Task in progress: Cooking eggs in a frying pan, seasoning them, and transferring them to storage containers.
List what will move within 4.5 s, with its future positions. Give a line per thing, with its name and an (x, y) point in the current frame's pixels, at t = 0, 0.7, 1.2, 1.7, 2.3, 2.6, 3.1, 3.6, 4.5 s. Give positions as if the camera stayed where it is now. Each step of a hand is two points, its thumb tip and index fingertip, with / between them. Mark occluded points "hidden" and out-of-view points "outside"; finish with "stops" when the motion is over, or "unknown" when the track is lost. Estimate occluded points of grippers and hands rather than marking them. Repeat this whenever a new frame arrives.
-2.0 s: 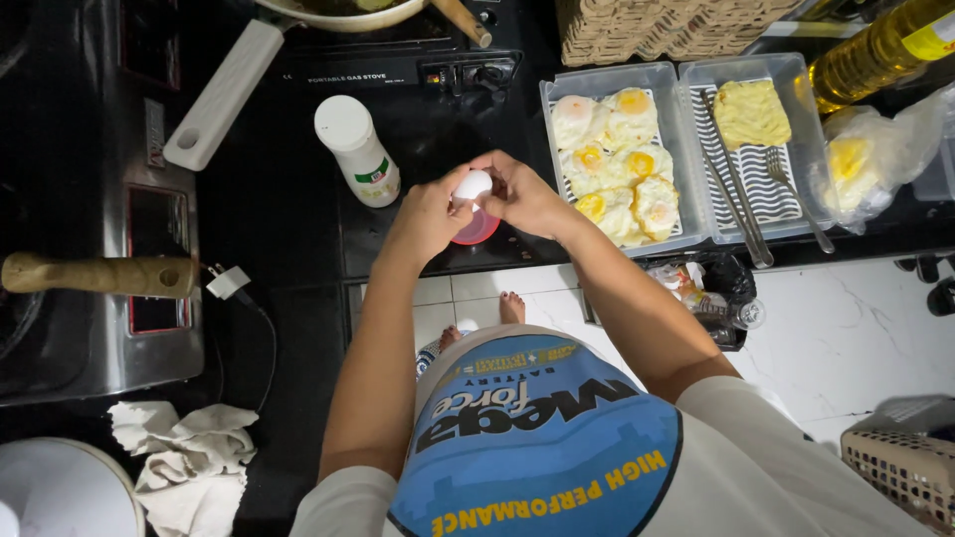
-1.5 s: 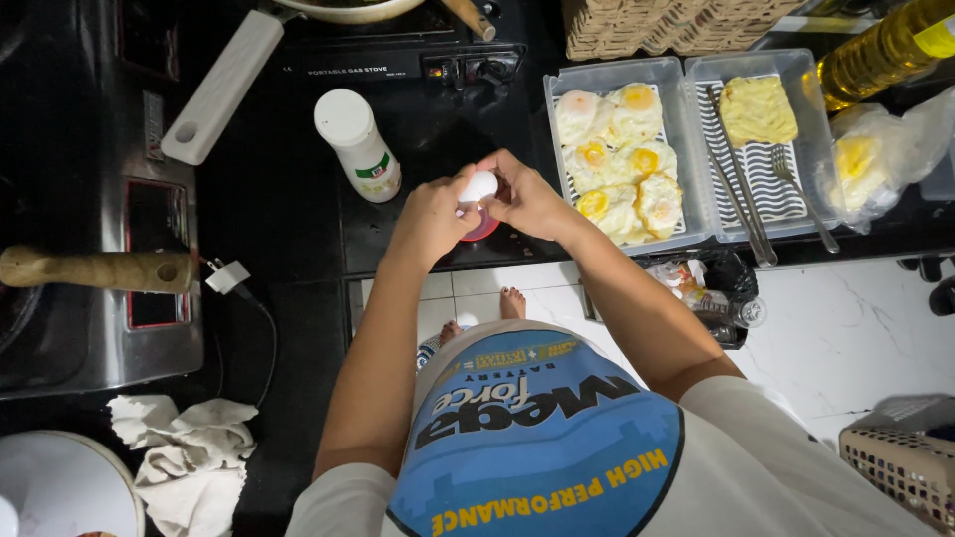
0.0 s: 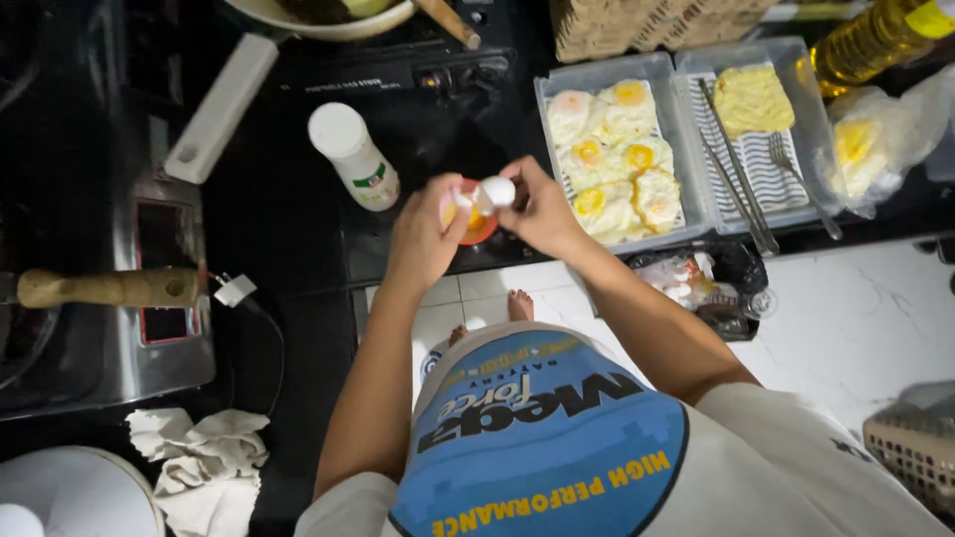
white egg (shell): (491, 194) (618, 301) hidden hidden hidden hidden hidden hidden hidden
white seasoning bottle: (355, 158) (355, 158) (355, 158) (352, 155) (550, 124) (566, 125) (561, 124) (574, 123) (362, 180)
left hand: (469, 210)/(458, 175) (526, 229)/(526, 187) (524, 296)/(524, 277) (163, 494)/(110, 522) (130, 412)/(90, 413) (141, 383)/(87, 384) (144, 380)/(100, 378) (144, 391)/(106, 396) (233, 431)/(194, 463)
right hand: (497, 212)/(501, 180) (634, 297)/(626, 282) (575, 280)/(575, 266) (332, 172)/(350, 123) (516, 153)/(472, 152) (522, 152)/(485, 144) (522, 146)/(477, 127) (563, 158)/(535, 88) (360, 190)/(356, 123)

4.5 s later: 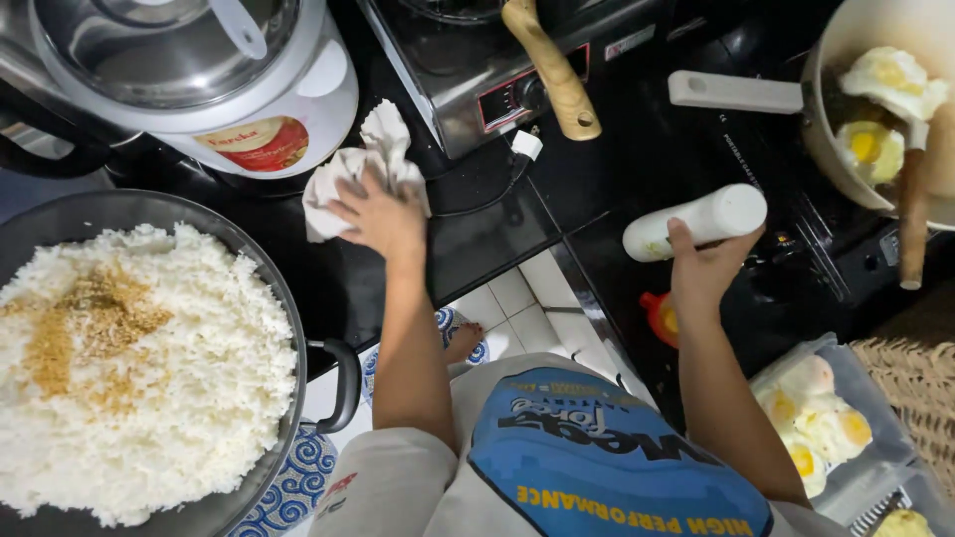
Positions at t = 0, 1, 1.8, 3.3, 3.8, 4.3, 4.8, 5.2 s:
white cloth: (366, 176) (447, 229) (378, 193) (371, 198) stops
left hand: (406, 191)/(370, 171) (462, 268)/(436, 248) (387, 201)/(369, 184) (599, 222)/(602, 217) stops
right hand: (672, 221)/(746, 200) (445, 247)/(452, 224) (670, 310)/(681, 267) (851, 320)/(873, 301) (697, 356)/(709, 337) (663, 384)/(666, 369) (653, 377)/(661, 361) (846, 330)/(869, 319)

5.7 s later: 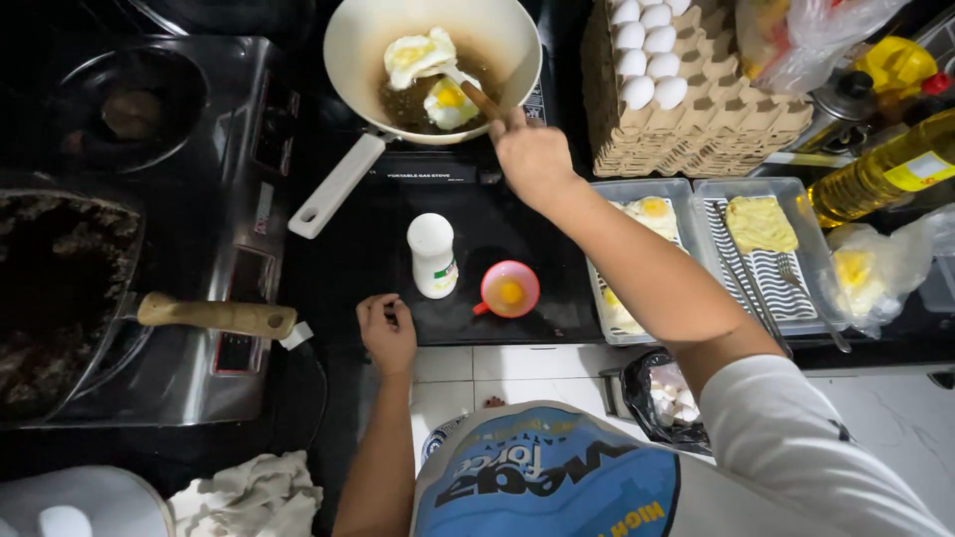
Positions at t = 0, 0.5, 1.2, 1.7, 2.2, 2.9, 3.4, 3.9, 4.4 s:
wooden-handled spatula: (475, 94) (496, 70) (535, 42) (490, 56) (455, 77) (496, 71) (516, 81) (540, 74) (545, 75)
fried egg with pale yolk: (418, 55) (411, 59) (411, 61) (406, 59) (381, 53) (410, 35) (429, 42) (474, 38) (478, 38)
right hand: (510, 146)/(503, 138) (566, 115)/(550, 80) (585, 43)/(582, 32) (532, 42)/(539, 40) (504, 87)/(507, 82) (557, 107)/(554, 95) (575, 114)/(573, 105) (588, 99)/(589, 95) (586, 96)/(593, 93)

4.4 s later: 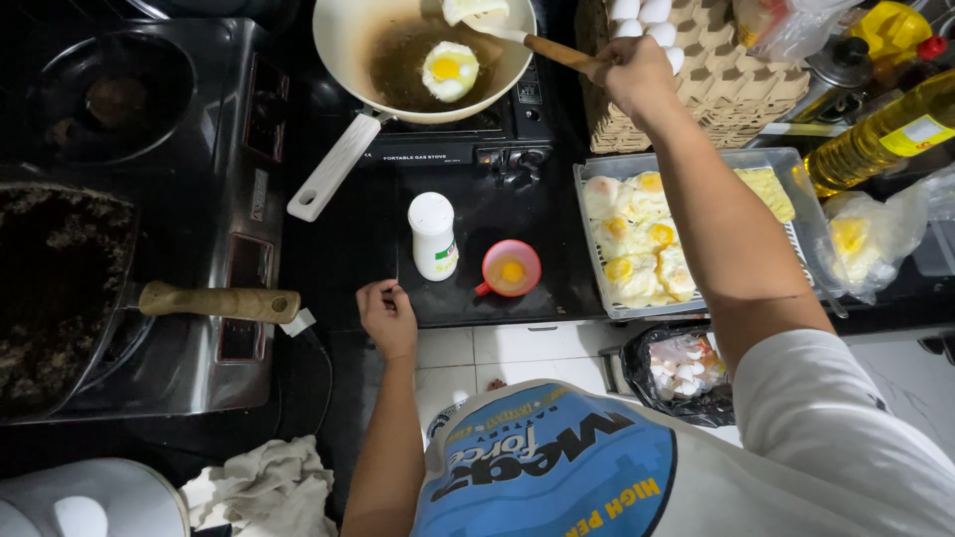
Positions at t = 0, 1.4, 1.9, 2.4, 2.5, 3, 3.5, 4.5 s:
wooden-handled spatula: (542, 46) (525, 52) (523, 58) (521, 60) (521, 61) (522, 63) (522, 64) (519, 82)
fried egg with pale yolk: (473, 9) (439, 6) (439, 10) (439, 12) (440, 12) (441, 14) (441, 14) (442, 26)
right hand: (584, 67)/(591, 64) (578, 98)/(580, 83) (578, 104)/(581, 90) (574, 106)/(579, 90) (574, 107)/(578, 91) (575, 110)/(578, 93) (575, 111)/(578, 96) (568, 131)/(572, 115)

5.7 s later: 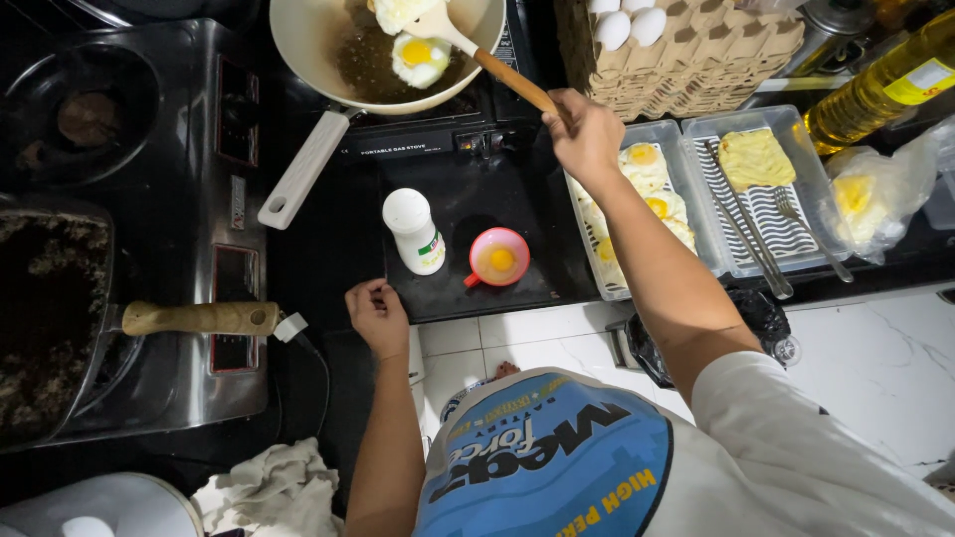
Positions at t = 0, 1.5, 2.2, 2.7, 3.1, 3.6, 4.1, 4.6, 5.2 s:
wooden-handled spatula: (492, 66) (496, 63) (523, 52) (727, 181) (725, 259) (722, 279) (706, 278) (738, 276) (710, 94)
fried egg with pale yolk: (403, 12) (407, 11) (546, 54) (647, 86) (662, 179) (669, 205) (657, 207) stops
right hand: (548, 114)/(552, 96) (552, 114)/(555, 97) (582, 112)/(585, 93) (784, 248)/(790, 242) (772, 320)/(779, 306) (771, 345)/(774, 328) (747, 335)/(751, 324) (802, 308)/(812, 318) (807, 175)/(810, 148)

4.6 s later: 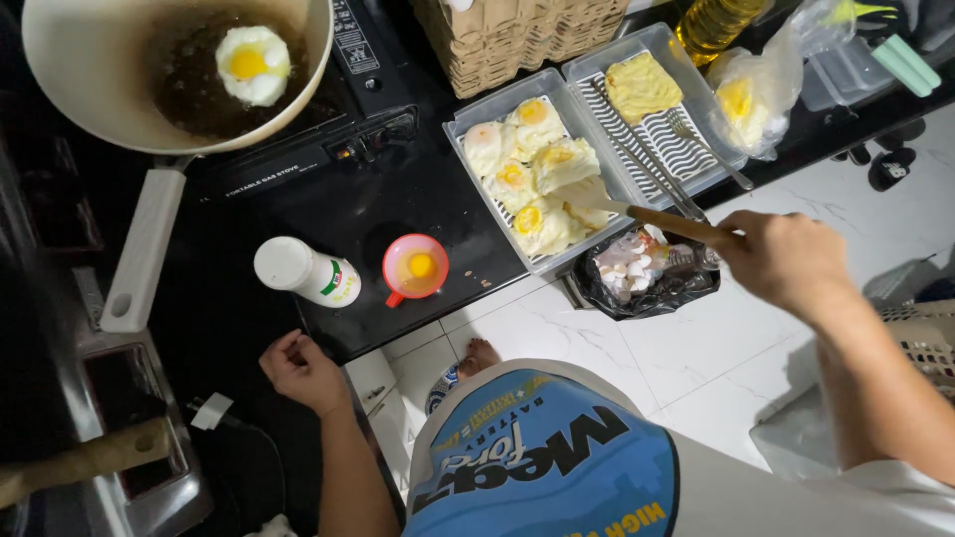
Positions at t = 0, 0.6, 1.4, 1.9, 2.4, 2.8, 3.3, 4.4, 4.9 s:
wooden-handled spatula: (649, 216) (568, 39) (311, 59) (294, 31) (288, 44) (295, 37) (311, 58) (293, 52) (308, 71)
fried egg with bright yolk: (252, 64) (252, 64) (223, 60) (194, 65) (192, 80) (173, 73) (160, 82) stops
right hand: (713, 234)/(725, 239) (684, 106)/(681, 76) (418, 81)/(386, 72) (426, 50)/(369, 26) (415, 60)/(350, 27) (429, 72)/(363, 29) (439, 75)/(372, 46) (422, 90)/(367, 50) (419, 96)/(364, 62)

